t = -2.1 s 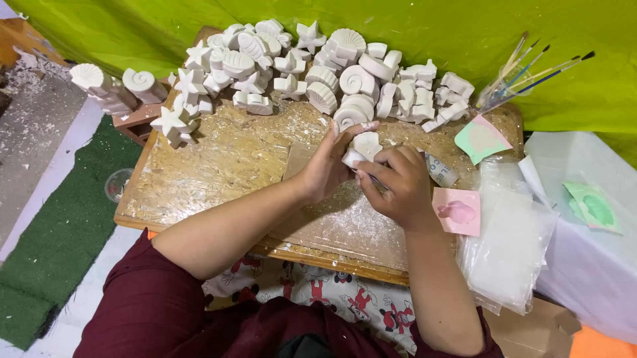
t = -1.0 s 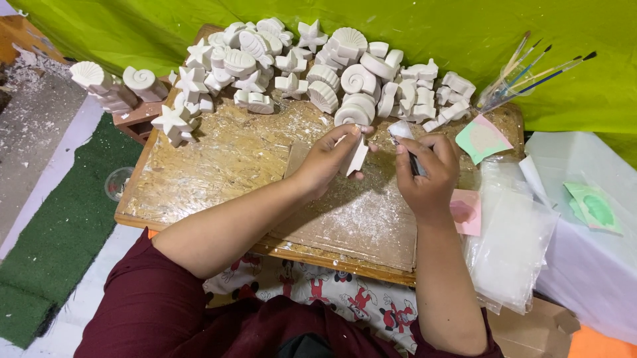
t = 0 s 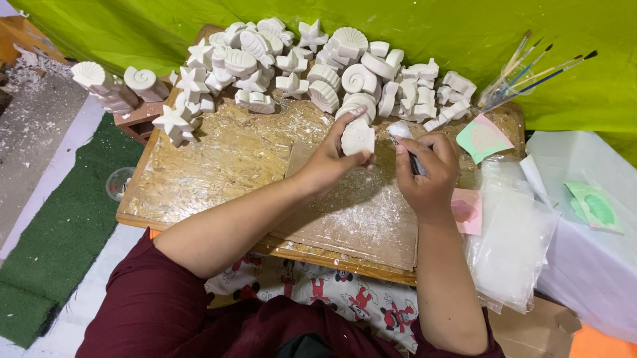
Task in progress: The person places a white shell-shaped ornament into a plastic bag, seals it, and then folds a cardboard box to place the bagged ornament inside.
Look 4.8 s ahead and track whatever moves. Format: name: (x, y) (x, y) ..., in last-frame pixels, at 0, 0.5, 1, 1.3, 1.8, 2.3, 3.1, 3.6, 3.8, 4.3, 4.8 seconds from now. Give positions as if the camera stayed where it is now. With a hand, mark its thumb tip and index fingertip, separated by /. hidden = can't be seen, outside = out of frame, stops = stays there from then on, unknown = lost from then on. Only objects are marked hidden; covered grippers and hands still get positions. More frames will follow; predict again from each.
white scallop shell ornament: (357, 139) (361, 143) (364, 153) (368, 155) (358, 148) (362, 161) (371, 184) (377, 203) (377, 196) (370, 208) (380, 212)
clear plastic bag: (509, 247) (509, 247) (509, 247) (509, 247) (509, 247) (514, 239) (488, 237) (412, 215) (395, 220) (377, 237) (369, 242)
metal scraper blade: (406, 142) (363, 156) (365, 154) (416, 136) (417, 209) (408, 210) stops
left hand: (364, 151)/(360, 112) (347, 126)/(364, 115) (347, 126)/(372, 129) (350, 127)/(379, 129) (343, 130)/(361, 126) (359, 150)/(368, 139) (379, 172)/(385, 171) (380, 194)/(392, 194) (384, 191)/(398, 189) (385, 208)/(390, 206) (383, 217)/(393, 202)
right hand: (403, 145)/(399, 141) (363, 165)/(360, 160) (366, 161)/(365, 155) (409, 138)/(408, 135) (408, 215)/(413, 203) (468, 253)/(499, 242) (479, 266)/(486, 255) (432, 236)/(422, 233) (418, 231)/(406, 233) (416, 248)/(431, 225) (353, 232)/(380, 211)

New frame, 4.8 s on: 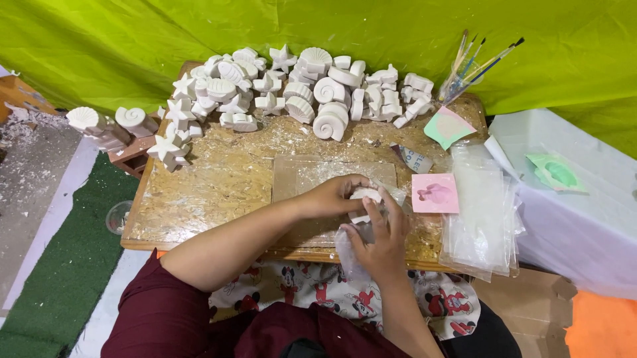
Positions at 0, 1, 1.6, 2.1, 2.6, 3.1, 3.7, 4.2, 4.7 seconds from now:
white scallop shell ornament: (365, 201) (408, 202) (417, 203) (410, 211) (390, 211) (383, 217) (388, 214) (396, 213) (378, 212)
clear plastic bag: (360, 231) (355, 210) (345, 222) (341, 244) (334, 233) (325, 238) hidden hidden hidden
left hand: (369, 205)/(376, 191) (354, 173)/(355, 165) (357, 189)/(358, 180) (366, 210)/(366, 204) (372, 208)/(365, 203) (373, 213)/(367, 208) (362, 243)/(358, 229) (370, 216)/(364, 206) (374, 218)/(370, 206)
right hand: (344, 223)/(364, 199) (427, 211)/(420, 190) (421, 212)/(429, 197) (414, 218)/(422, 200) (391, 221)/(396, 203) (388, 220)/(389, 198) (396, 219)/(398, 197) (402, 216)/(406, 198) (381, 219)/(391, 197)

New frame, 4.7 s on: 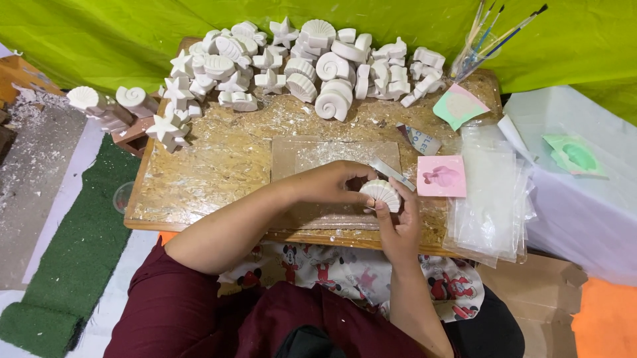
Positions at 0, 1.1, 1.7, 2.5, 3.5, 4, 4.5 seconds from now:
white scallop shell ornament: (380, 195) (379, 162) (371, 155) (373, 169) (365, 150) (370, 176) (380, 194)
clear plastic bag: hidden hidden (371, 229) (376, 194) (378, 159) (367, 189) (358, 205)
left hand: (375, 201)/(372, 189) (368, 172)/(372, 163) (361, 157)/(370, 153) (365, 168)/(371, 165) (358, 150)/(359, 148) (367, 174)/(367, 173) (375, 193)/(379, 184)
right hand: (383, 202)/(395, 180) (349, 277)/(349, 284) (415, 239)/(403, 253) (413, 202)/(418, 198) (368, 202)/(373, 187) (399, 214)/(417, 193) (375, 208)/(391, 186)

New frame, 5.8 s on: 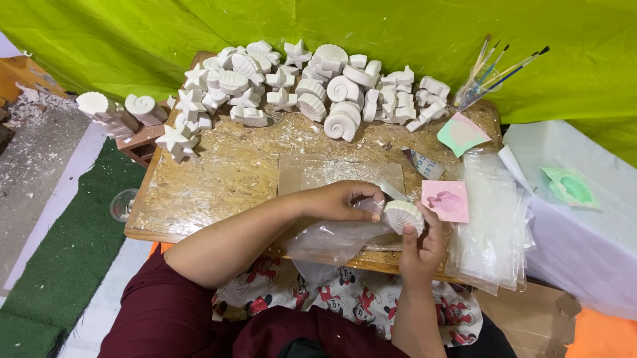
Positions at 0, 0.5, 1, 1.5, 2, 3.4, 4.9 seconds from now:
white scallop shell ornament: (403, 217) (393, 223) (391, 219) (392, 216) (381, 211) (383, 209) (394, 201)
clear plastic bag: (336, 239) (331, 240) (334, 238) (335, 244) (330, 244) (384, 260) (396, 249)
left hand: (377, 220)/(386, 210) (382, 208)/(379, 211) (385, 213)/(380, 208) (385, 209)/(382, 202) (380, 197)/(375, 195) (378, 208)/(388, 197) (373, 190)/(371, 183)
right hand: (410, 226)/(420, 206) (402, 231)/(407, 210) (397, 227)/(409, 207) (390, 226)/(407, 207) (393, 218)/(398, 202) (411, 221)/(422, 201) (432, 224)/(415, 196)

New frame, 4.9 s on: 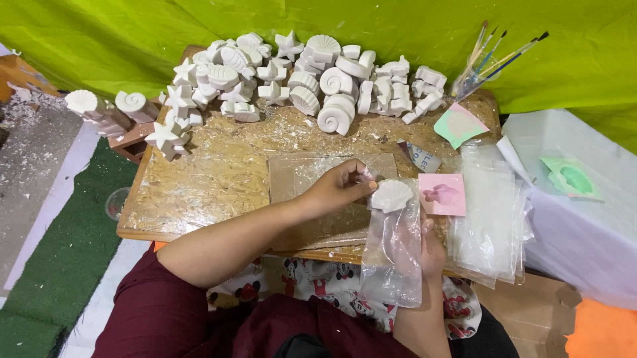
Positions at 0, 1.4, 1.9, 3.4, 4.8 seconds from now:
white scallop shell ornament: (390, 195) (373, 208) (360, 213) (395, 203) (381, 206)
clear plastic bag: (392, 244) (355, 229) (353, 210) (426, 209) (401, 213)
left hand: (369, 184)/(366, 177) (366, 186)/(365, 196) (357, 161)/(358, 170) (378, 197)/(364, 194) (367, 186)/(360, 176)
right hand: (428, 218)/(411, 190) (389, 216)/(393, 198) (375, 222)/(385, 198) (387, 216)/(405, 202) (385, 217)/(394, 201)

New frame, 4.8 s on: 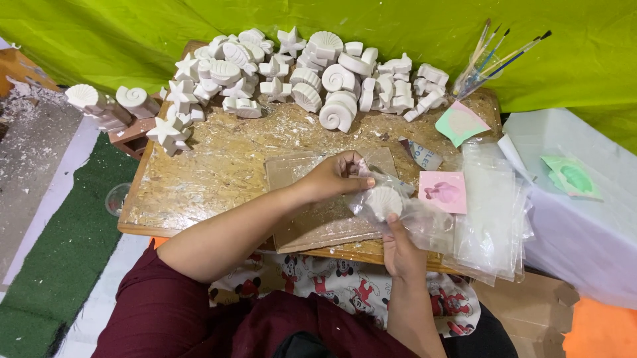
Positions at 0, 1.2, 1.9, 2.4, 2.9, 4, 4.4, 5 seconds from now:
white scallop shell ornament: (383, 203) (384, 193) (384, 198) (377, 197) (389, 200) (383, 190) (380, 187) (359, 184)
clear plastic bag: (403, 211) (409, 211) (421, 215) (401, 207) (407, 208) (410, 208) (417, 208) (395, 199)
left hand: (370, 183)/(363, 174) (372, 178)/(369, 173) (376, 191)/(375, 172) (378, 192)/(375, 174) (380, 202)/(378, 181) (379, 196)/(375, 196) (375, 179)/(376, 187) (373, 172)/(366, 180)
right hand: (386, 214)/(396, 199) (389, 219)/(418, 203) (428, 231)/(441, 228) (369, 220)/(396, 211) (382, 218)/(403, 191) (398, 217)/(412, 212) (408, 224)/(425, 218) (414, 218)/(418, 199)

